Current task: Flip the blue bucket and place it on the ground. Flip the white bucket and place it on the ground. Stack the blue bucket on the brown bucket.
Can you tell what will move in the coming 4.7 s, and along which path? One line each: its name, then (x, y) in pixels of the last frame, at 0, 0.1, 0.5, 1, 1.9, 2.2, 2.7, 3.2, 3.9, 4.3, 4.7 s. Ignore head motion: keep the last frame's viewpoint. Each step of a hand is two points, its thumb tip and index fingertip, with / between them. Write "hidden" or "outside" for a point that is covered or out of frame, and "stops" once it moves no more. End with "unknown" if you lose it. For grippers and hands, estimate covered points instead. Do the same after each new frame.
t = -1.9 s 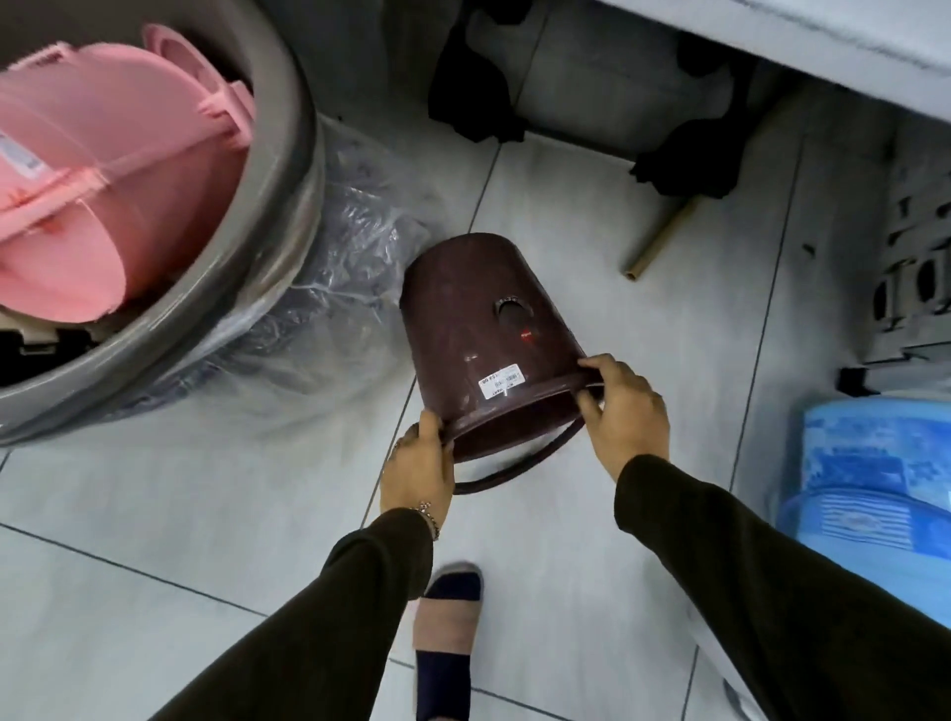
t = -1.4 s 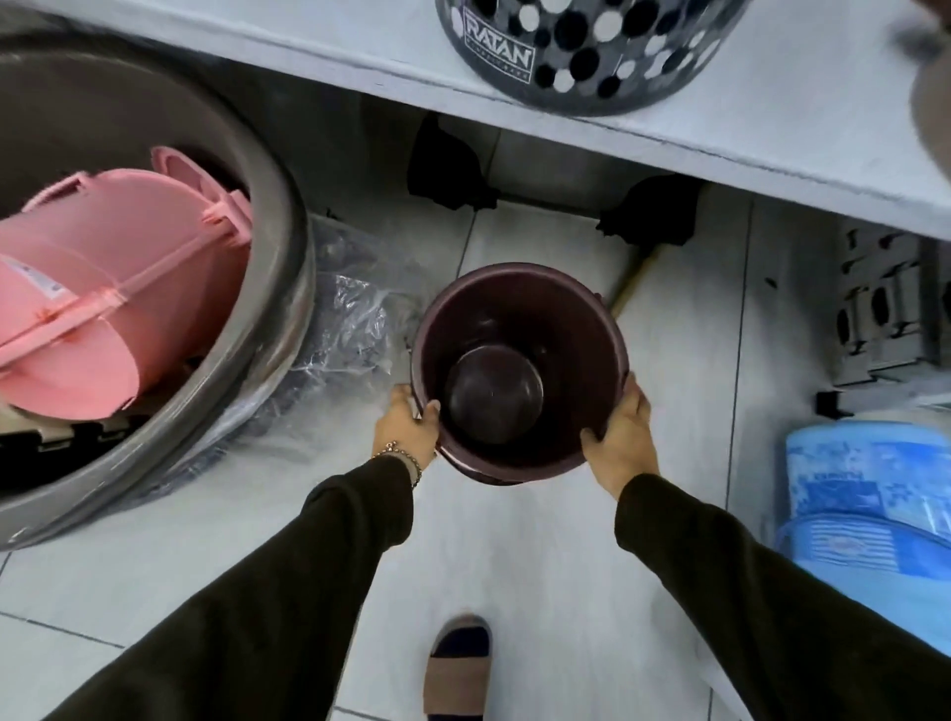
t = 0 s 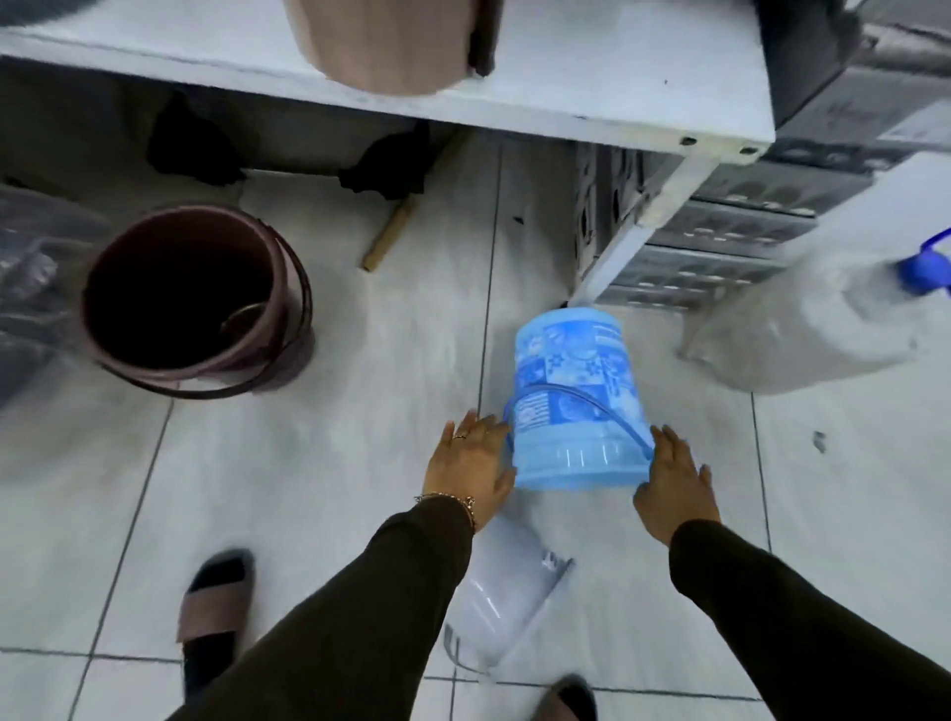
blue patterned bucket: (576, 401) (576, 401) (597, 414) (582, 367) (584, 380) (584, 380) (584, 380) (584, 380) (590, 369) (581, 379) (518, 368)
small white bucket: (502, 592) (502, 592) (502, 592) (502, 592) (502, 592) (441, 610) (421, 579) (413, 533) (394, 538) stops
left hand: (517, 467)/(512, 423) (545, 490)/(540, 450) (567, 444)/(561, 427) (519, 392)/(510, 390) (439, 688)/(393, 600) outside (359, 669)/(311, 628) (346, 593)/(313, 566) (562, 417)/(522, 407) (531, 423)/(468, 390) (416, 427)/(396, 391)
right hand: (650, 491)/(661, 433) (656, 495)/(667, 445) (686, 426)/(703, 405) (660, 417)/(682, 379) (559, 633)/(533, 564) (499, 704)/(483, 658) (478, 581)/(483, 564) (462, 567)/(481, 537) (643, 415)/(661, 432) (645, 429)/(645, 431) (622, 422)/(621, 412)

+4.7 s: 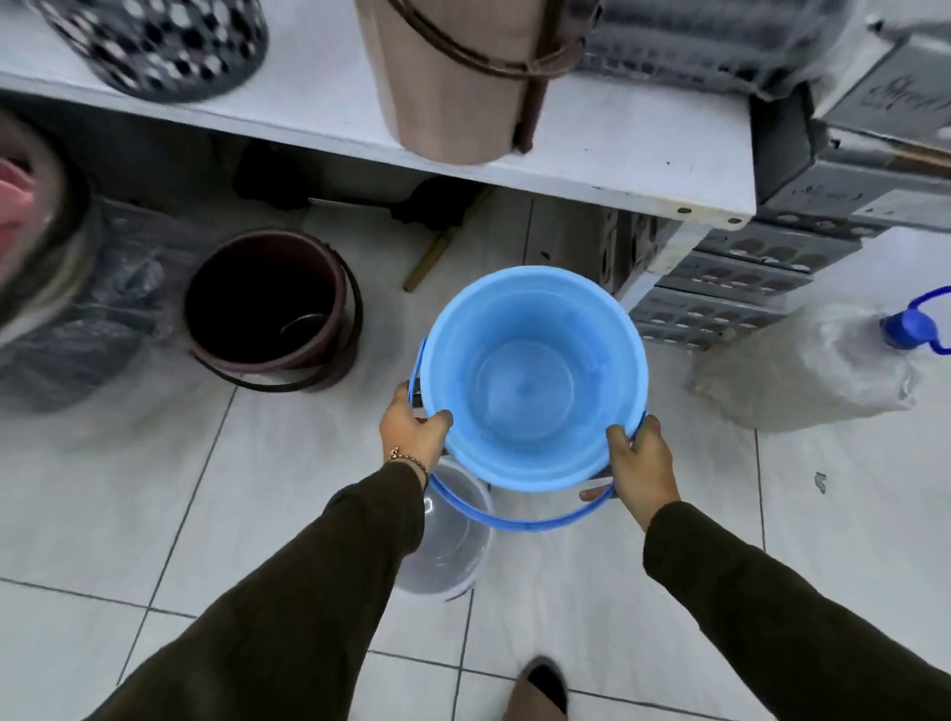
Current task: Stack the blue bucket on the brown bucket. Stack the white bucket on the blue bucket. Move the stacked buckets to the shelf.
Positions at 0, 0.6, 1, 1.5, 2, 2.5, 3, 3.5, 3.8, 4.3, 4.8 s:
brown bucket: (272, 309) (272, 309) (272, 309) (272, 309) (272, 309) (272, 309) (272, 309) (268, 351) (266, 380) (262, 424) (292, 441)
blue patterned bucket: (532, 381) (199, 251) (236, 292) (245, 325) (244, 329) (244, 329) (244, 329) (244, 329) (244, 329) (253, 332) (252, 347)
small white bucket: (443, 532) (443, 532) (443, 532) (443, 532) (443, 532) (424, 528) (347, 365) (190, 318) (224, 334) (255, 331) (254, 342)
left hand: (445, 420)/(431, 390) (57, 321)/(25, 290) (155, 343)/(139, 325) (173, 388)/(129, 368) (299, 470)/(270, 427) (386, 568)/(355, 531) (299, 433)/(236, 400) (116, 382)/(88, 370) (166, 381)/(145, 374) (201, 350)/(178, 354) (197, 365)/(182, 365)
right hand: (614, 430)/(614, 422) (276, 272)/(294, 264) (272, 327)/(308, 284) (258, 372)/(307, 352) (395, 487)/(437, 448) (474, 559)/(484, 530) (425, 409)/(438, 366) (265, 343)/(278, 314) (288, 350)/(315, 341) (307, 343)/(345, 336) (310, 365)/(349, 341)

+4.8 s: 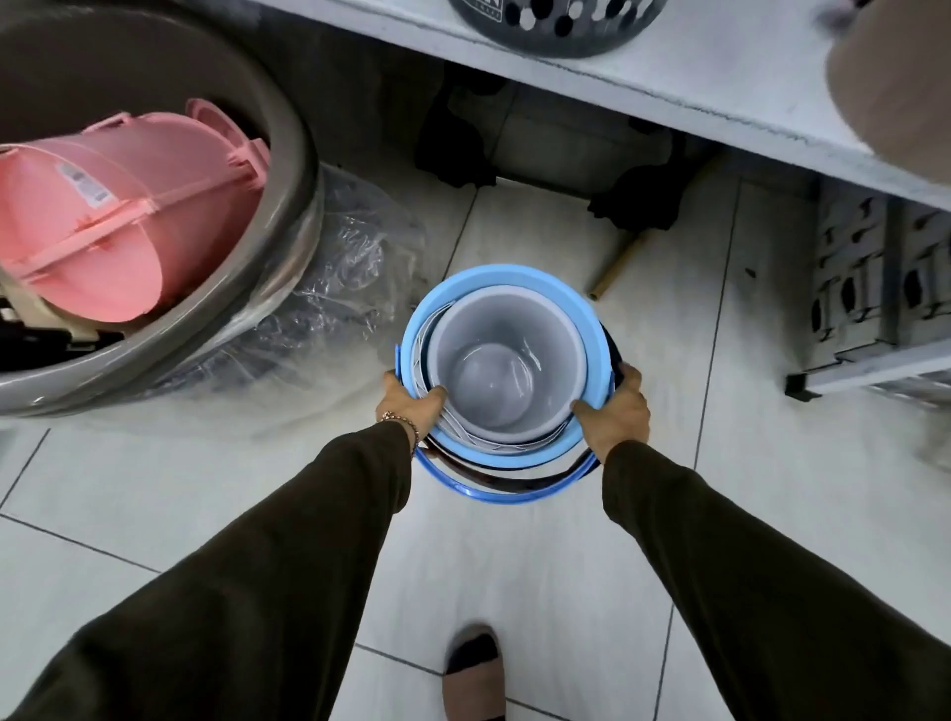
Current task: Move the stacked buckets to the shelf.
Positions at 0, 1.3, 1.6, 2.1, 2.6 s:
brown bucket: (513, 480) hidden hidden hidden outside
small white bucket: (505, 366) hidden hidden hidden outside

